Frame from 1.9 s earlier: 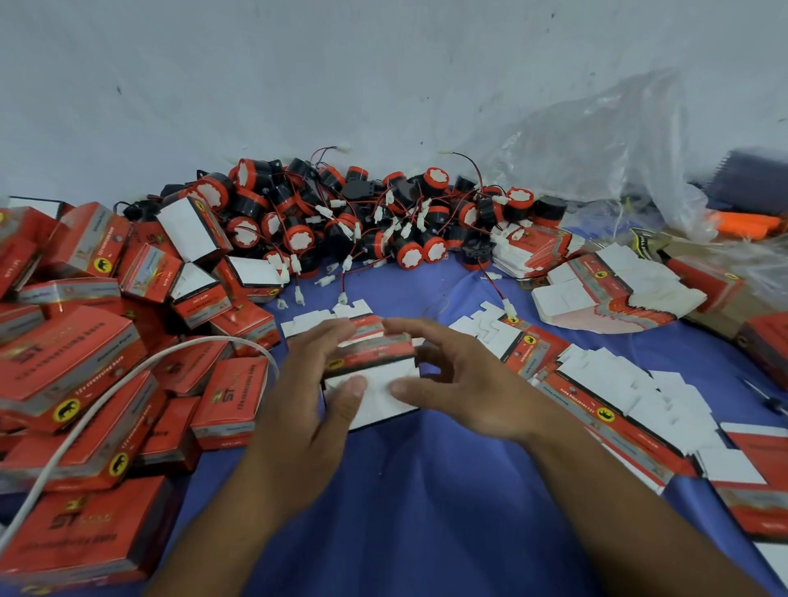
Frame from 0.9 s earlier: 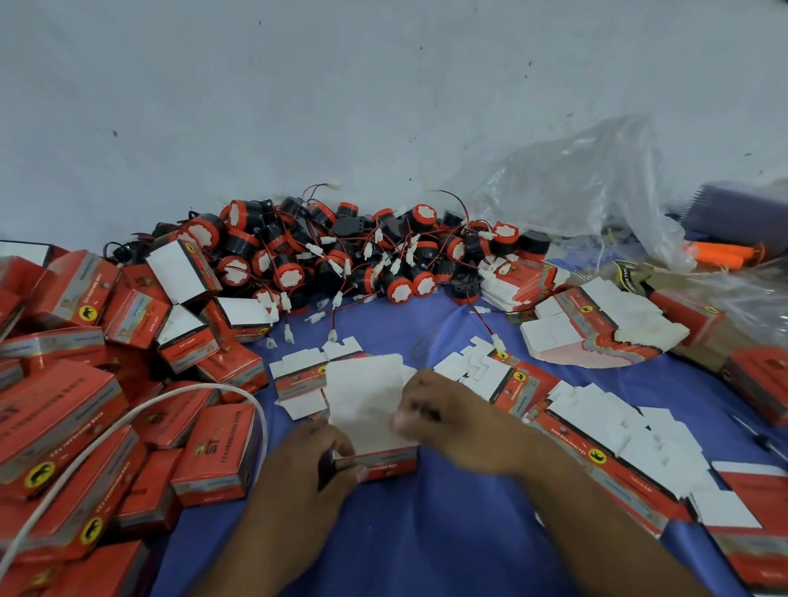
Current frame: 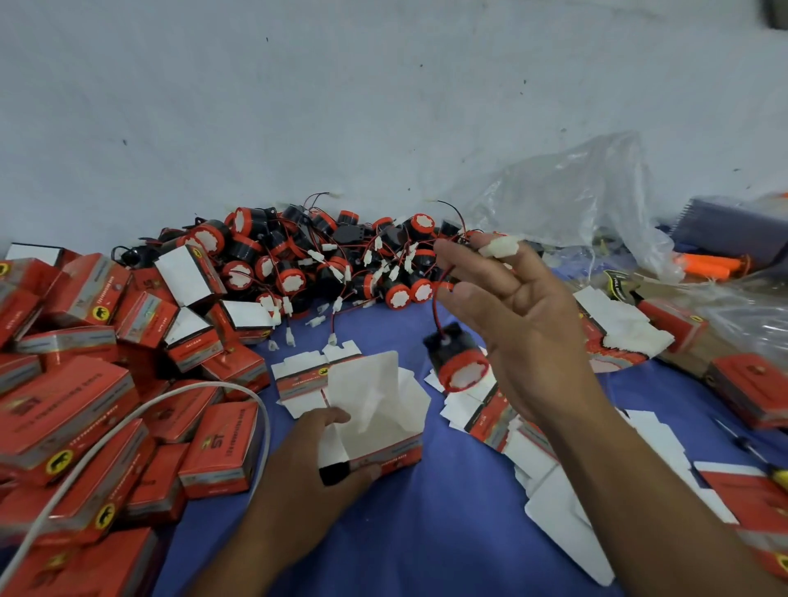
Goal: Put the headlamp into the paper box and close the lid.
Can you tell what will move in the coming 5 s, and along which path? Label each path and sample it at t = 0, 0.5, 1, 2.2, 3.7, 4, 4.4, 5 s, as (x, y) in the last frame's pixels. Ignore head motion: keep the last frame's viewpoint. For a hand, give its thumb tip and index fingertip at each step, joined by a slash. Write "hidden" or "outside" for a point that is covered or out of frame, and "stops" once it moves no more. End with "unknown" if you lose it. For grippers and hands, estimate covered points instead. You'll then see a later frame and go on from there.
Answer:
red and white paper box: (372, 441) (362, 444) (362, 434) (380, 443) (381, 453) (382, 454) (382, 456) (373, 458)
red and black headlamp with wire: (457, 359) (401, 470) (433, 502) (381, 428) (373, 444) (370, 446) stops
left hand: (378, 468)/(352, 418) (376, 476)/(352, 416) (363, 461)/(340, 411) (389, 474)/(374, 408) (381, 439)/(394, 422) (383, 449)/(364, 443) (383, 450)/(365, 446) (382, 444)/(362, 440)
right hand: (457, 290)/(468, 252) (375, 383)/(392, 318) (389, 462)/(408, 393) (405, 398)/(402, 326) (421, 386)/(415, 385) (399, 398)/(396, 406) (386, 412)/(405, 418) (392, 425)/(378, 424)

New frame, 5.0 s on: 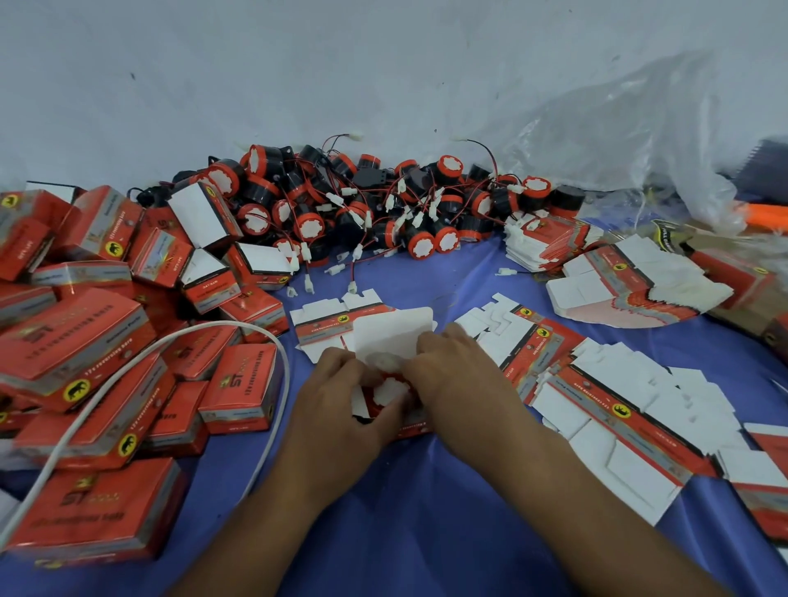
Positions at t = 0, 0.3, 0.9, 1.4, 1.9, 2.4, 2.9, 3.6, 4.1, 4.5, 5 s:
red and white paper box: (394, 402) (397, 402) (387, 403) (387, 403) (391, 403) (391, 397) (383, 396) (378, 397) (375, 389) (376, 389) (385, 391)
left hand: (403, 389)/(382, 384) (395, 390)/(381, 381) (395, 390)/(381, 381) (392, 386)/(401, 357) (409, 405)/(416, 371) (390, 395)/(384, 391) (371, 384)/(344, 320) (368, 380)/(403, 358) (368, 383)/(328, 321) (373, 377)/(347, 326) (369, 374)/(364, 380)
right hand: (414, 371)/(399, 370) (438, 375)/(407, 364) (417, 371)/(403, 372) (413, 366)/(395, 330) (416, 373)/(406, 381) (394, 362)/(424, 336) (396, 370)/(404, 319) (420, 371)/(391, 345) (387, 379)/(390, 329) (381, 379)/(373, 359) (388, 378)/(396, 339)

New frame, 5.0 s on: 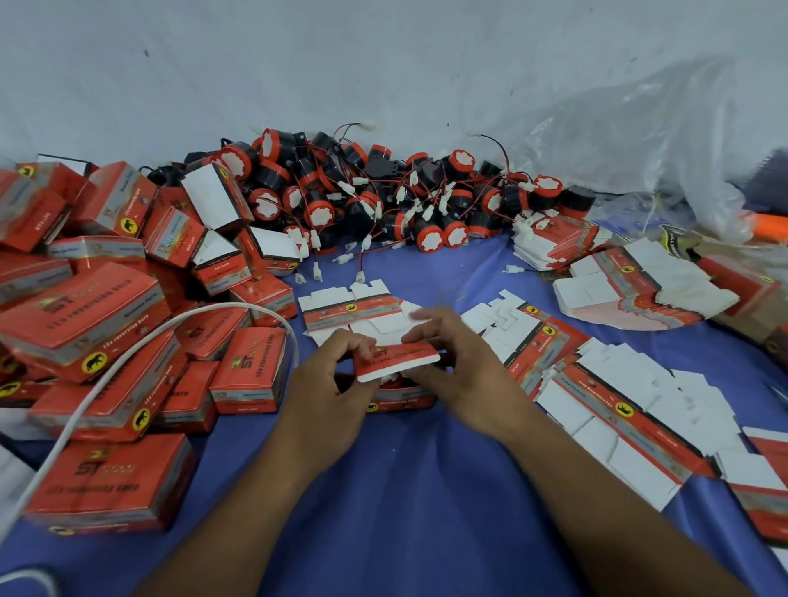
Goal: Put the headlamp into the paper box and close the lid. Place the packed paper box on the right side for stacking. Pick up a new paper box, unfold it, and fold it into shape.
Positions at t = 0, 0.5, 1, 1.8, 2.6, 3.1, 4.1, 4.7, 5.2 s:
red and white paper box: (396, 378) (392, 378) (388, 380) (388, 363) (670, 286) (751, 360) stops
red and white paper box: (624, 409) (624, 409) (624, 409) (624, 409) (624, 409) (636, 414) (401, 323) (421, 329) (460, 339)
left hand: (379, 362)/(374, 367) (383, 384)/(387, 340) (366, 369)/(385, 339) (381, 383)/(379, 324) (377, 391)/(376, 344) (378, 395)/(385, 358) (346, 341)/(352, 324) (403, 369)/(415, 355) (413, 387)/(438, 325)
right hand: (397, 366)/(406, 329) (403, 371)/(392, 340) (402, 365)/(385, 337) (392, 391)/(379, 357) (634, 282)/(632, 272) (596, 378)/(635, 362) (426, 331)/(455, 293) (397, 371)/(445, 283) (446, 332)/(448, 316)

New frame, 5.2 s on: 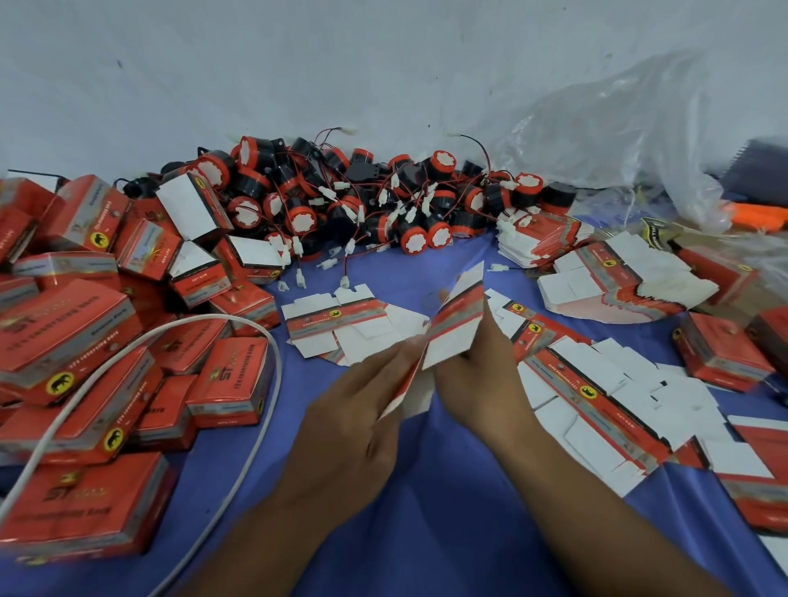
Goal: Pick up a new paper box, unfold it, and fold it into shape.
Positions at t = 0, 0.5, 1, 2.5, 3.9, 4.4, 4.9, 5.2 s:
red and white paper box: (437, 342) (412, 374) (391, 371) (411, 374) (376, 359) (438, 385) (403, 335) (389, 334)
left hand: (395, 392)/(416, 328) (409, 369)/(385, 328) (390, 357)/(370, 328) (387, 361)/(382, 330) (381, 357)/(351, 315) (436, 412)/(416, 322) (369, 339)/(361, 316) (402, 355)/(359, 299)
right hand: (429, 334)/(430, 318) (389, 391)/(407, 388) (412, 329)/(386, 309) (431, 306)/(397, 326) (411, 314)/(390, 319) (423, 337)/(423, 329) (457, 274)/(430, 319) (424, 305)/(409, 277)

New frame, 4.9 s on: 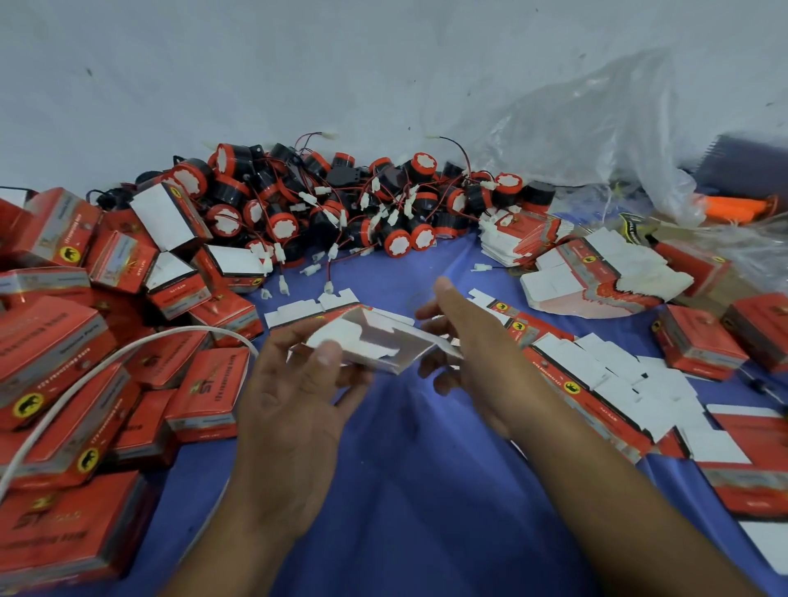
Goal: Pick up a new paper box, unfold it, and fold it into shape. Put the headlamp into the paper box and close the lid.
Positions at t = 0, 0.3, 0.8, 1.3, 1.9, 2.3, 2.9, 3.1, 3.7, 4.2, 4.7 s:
red and white paper box: (379, 341) (367, 340) (358, 329) (394, 337) (348, 376) (359, 373) (352, 374) (362, 375) (360, 375) (362, 375) (369, 372)
left hand: (345, 347)/(340, 323) (381, 361)/(338, 305) (372, 357)/(329, 305) (387, 392)/(322, 287) (375, 400)/(368, 338) (406, 428)/(360, 320) (387, 396)/(358, 324) (392, 411)/(361, 322) (391, 397)/(351, 314) (389, 388)/(346, 317) (360, 407)/(339, 356)
right hand: (436, 277)/(412, 322) (402, 309)/(389, 281) (363, 347)/(348, 301) (414, 339)/(386, 297) (346, 383)/(333, 323) (361, 368)/(365, 326) (341, 376)/(355, 338) (345, 369)/(347, 311) (355, 347)/(353, 290) (358, 356)/(343, 323) (377, 404)/(376, 352)

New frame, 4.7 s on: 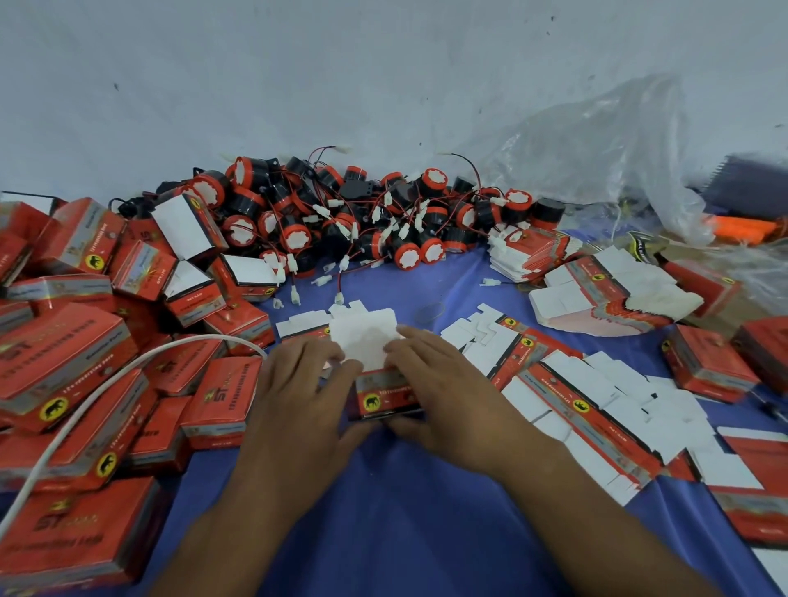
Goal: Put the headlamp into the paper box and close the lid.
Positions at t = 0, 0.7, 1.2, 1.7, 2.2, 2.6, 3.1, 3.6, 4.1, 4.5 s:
red and white paper box: (379, 384) (371, 381) (371, 379) (370, 377) (377, 401) (388, 393) (388, 397) (383, 409) (394, 404) (400, 403)
red and black headlamp with wire: (406, 254) (406, 254) (400, 252) (454, 235) (396, 349) (411, 373) (397, 400) (403, 398) (409, 396) (413, 394)
right hand: (387, 416)/(386, 365) (405, 295)/(422, 296) (391, 267)/(407, 248) (433, 237)/(457, 229) (390, 366)/(398, 313) (400, 383)/(397, 362) (382, 399)/(389, 393) (387, 382)/(381, 382) (375, 416)/(367, 422) (470, 369)/(459, 346)

